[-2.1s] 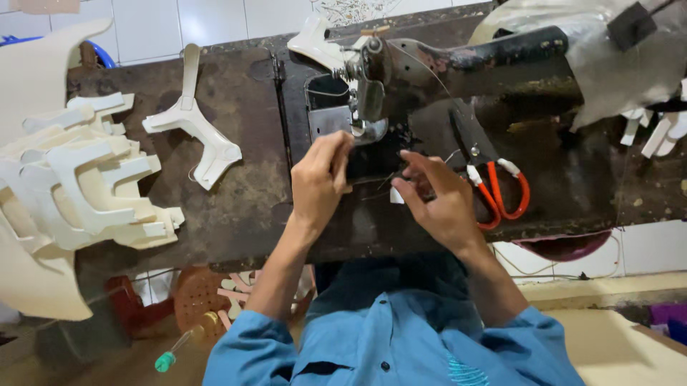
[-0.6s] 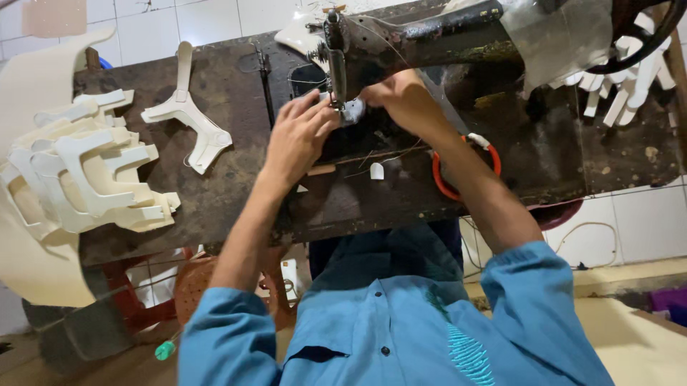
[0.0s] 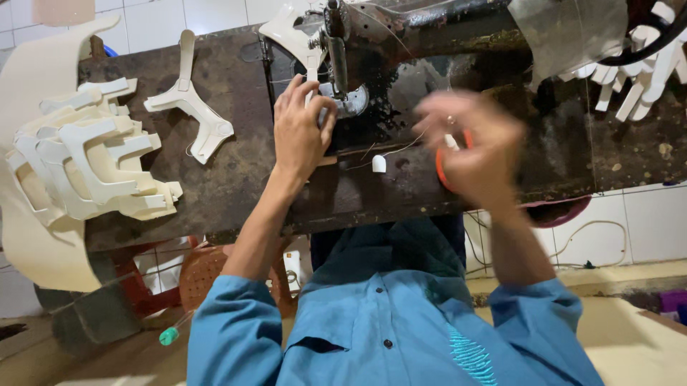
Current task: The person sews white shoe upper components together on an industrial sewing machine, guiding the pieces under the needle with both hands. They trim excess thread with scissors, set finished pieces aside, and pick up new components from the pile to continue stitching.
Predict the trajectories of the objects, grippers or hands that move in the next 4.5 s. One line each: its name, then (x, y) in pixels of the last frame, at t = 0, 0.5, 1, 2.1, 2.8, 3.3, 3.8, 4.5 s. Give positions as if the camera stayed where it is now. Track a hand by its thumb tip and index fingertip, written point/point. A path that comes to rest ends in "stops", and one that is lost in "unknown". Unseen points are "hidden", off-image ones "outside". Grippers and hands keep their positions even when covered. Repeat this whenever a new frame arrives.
black sewing machine handwheel: (646, 27) (661, 17) (637, 24) (649, 24) stops
left hand: (331, 111)/(328, 106) (332, 105)/(329, 102) (334, 102)/(330, 95) stops
right hand: (442, 129)/(443, 113) (645, 41)/(676, 14) (660, 35)/(655, 26) (384, 177)/(387, 166) (385, 179)/(387, 167) (384, 167)/(388, 147) (375, 164)/(380, 143) (375, 164)/(381, 142)

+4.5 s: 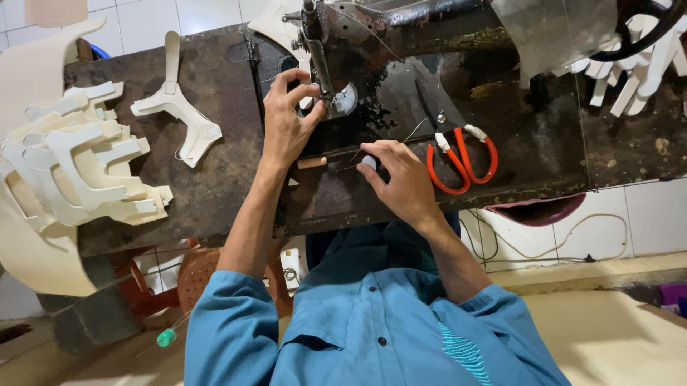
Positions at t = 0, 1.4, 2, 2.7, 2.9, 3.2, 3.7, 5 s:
white Y-shaped shoe upper piece: (277, 28) (269, 32) (269, 35) (284, 53) (278, 63) (276, 69) (275, 66) (281, 64)
left hand: (322, 102)/(316, 94) (317, 107)/(308, 105) (314, 105)/(310, 101) (322, 131)/(317, 123) (327, 131)/(320, 116) (334, 133)/(321, 117) (343, 126)/(328, 109) (345, 123)/(333, 104)
right hand: (360, 166)/(365, 144) (360, 75)/(367, 73) (344, 100)/(349, 80) (400, 125)/(400, 119) (392, 118)/(393, 118) (378, 53)/(388, 67) (381, 50)/(370, 37) (345, 63)/(341, 36)

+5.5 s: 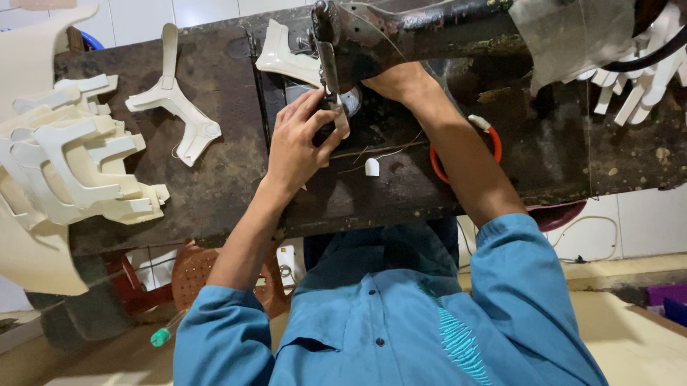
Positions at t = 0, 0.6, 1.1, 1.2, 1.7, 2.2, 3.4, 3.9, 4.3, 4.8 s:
white Y-shaped shoe upper piece: (289, 62) (291, 47) (294, 35) (294, 34) (295, 26) (290, 28) (292, 42) (265, 70) (251, 88) (255, 93)
left hand: (342, 132)/(334, 114) (333, 128)/(322, 102) (330, 124)/(323, 85) (331, 123)/(324, 84) (329, 113)/(325, 82) (328, 108)/(327, 82) (322, 104)/(324, 84) (320, 112)/(320, 85) (319, 120)/(316, 92) (322, 126)/(315, 100)
right hand: (349, 61)/(345, 33) (353, 61)/(352, 27) (370, 76)/(379, 89) (369, 78)/(376, 85) (366, 85)/(371, 92) (365, 85)/(362, 83) (367, 88)/(375, 93) (364, 86)/(372, 91) (366, 87)/(380, 97) (365, 86)/(382, 96)

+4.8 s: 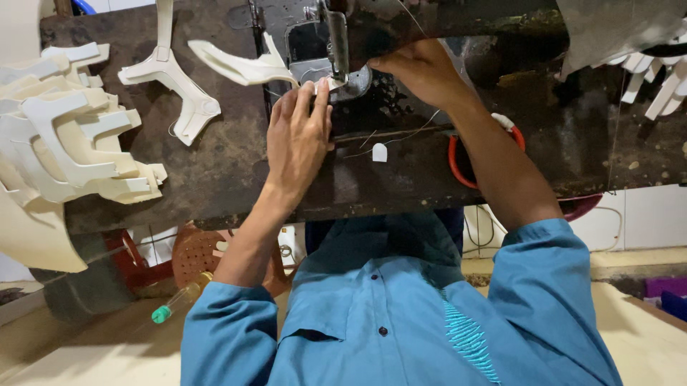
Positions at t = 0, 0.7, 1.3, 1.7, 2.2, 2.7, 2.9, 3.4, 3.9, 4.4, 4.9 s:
white Y-shaped shoe upper piece: (255, 70) (291, 54) (367, 162) (360, 164) (360, 162) (361, 154) (363, 152) (370, 140) (370, 129) (370, 121) (365, 110)
left hand: (327, 108)/(321, 79) (342, 122)/(333, 91) (342, 162)/(330, 137) (344, 138)/(337, 111) (348, 141)/(338, 111) (350, 135)/(336, 101) (352, 134)/(338, 101) (354, 130)/(343, 99) (349, 120)/(334, 81) (351, 111)/(330, 70) (347, 97)/(331, 61)
right hand: (374, 65)/(392, 76) (375, 65)/(398, 76) (402, 192)/(387, 175) (474, 345)/(472, 341) (372, 172)/(363, 147) (367, 103)/(354, 88) (369, 104)/(354, 89) (372, 104)/(359, 90) (376, 101)/(361, 89) (376, 99)/(362, 88) (383, 95)/(371, 84)

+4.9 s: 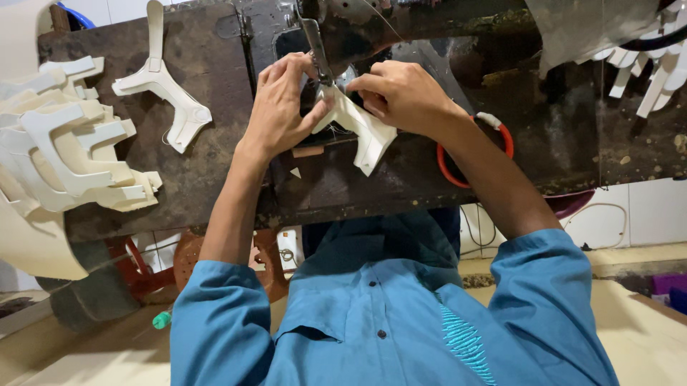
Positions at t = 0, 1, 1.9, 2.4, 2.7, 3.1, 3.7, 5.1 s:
white Y-shaped shoe upper piece: (348, 113) (346, 99) (337, 99) (332, 106) (325, 118) (325, 131) (323, 132) (316, 179)
left hand: (329, 100)/(312, 67) (326, 93)/(306, 72) (314, 94)/(296, 101) (311, 110)/(297, 119) (300, 120)/(290, 126) (312, 141)/(294, 109) (272, 80)/(287, 79) (284, 173)/(263, 149)
right hand: (365, 97)/(352, 87) (362, 92)/(357, 80) (354, 16)/(345, 0) (367, 56)/(368, 49) (375, 115)/(376, 97) (357, 150)/(347, 128) (357, 151)/(339, 129) outside

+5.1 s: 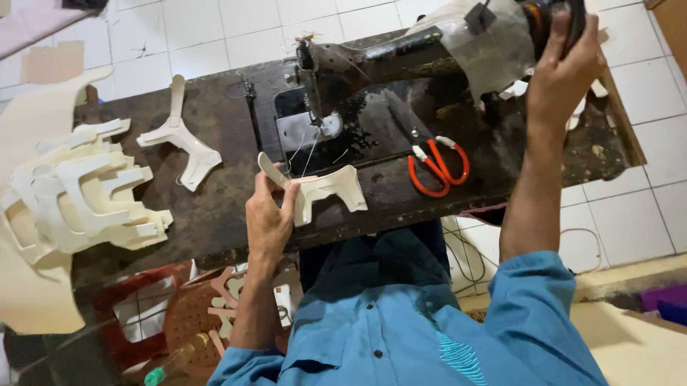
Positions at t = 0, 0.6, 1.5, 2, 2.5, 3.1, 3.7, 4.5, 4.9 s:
white Y-shaped shoe upper piece: (320, 187) (264, 133) (268, 128) (269, 124) (275, 112) (281, 99) (281, 77) (281, 76) (284, 83)
black sewing machine handwheel: (565, 24) (555, 42) (555, 42) (555, 42) (546, 37) (529, 26) stops
left hand: (294, 182)/(276, 165) (324, 150)/(312, 130) (315, 151)/(307, 143) (313, 151)/(314, 121) (314, 142)/(319, 116) (306, 141)/(307, 128) (292, 109)/(289, 94) (292, 96)/(295, 91) (302, 123)/(305, 110)
right hand: (561, 24)/(567, 22) (490, 349)/(466, 348) (324, 128)/(328, 124) (340, 134)/(350, 128) unknown

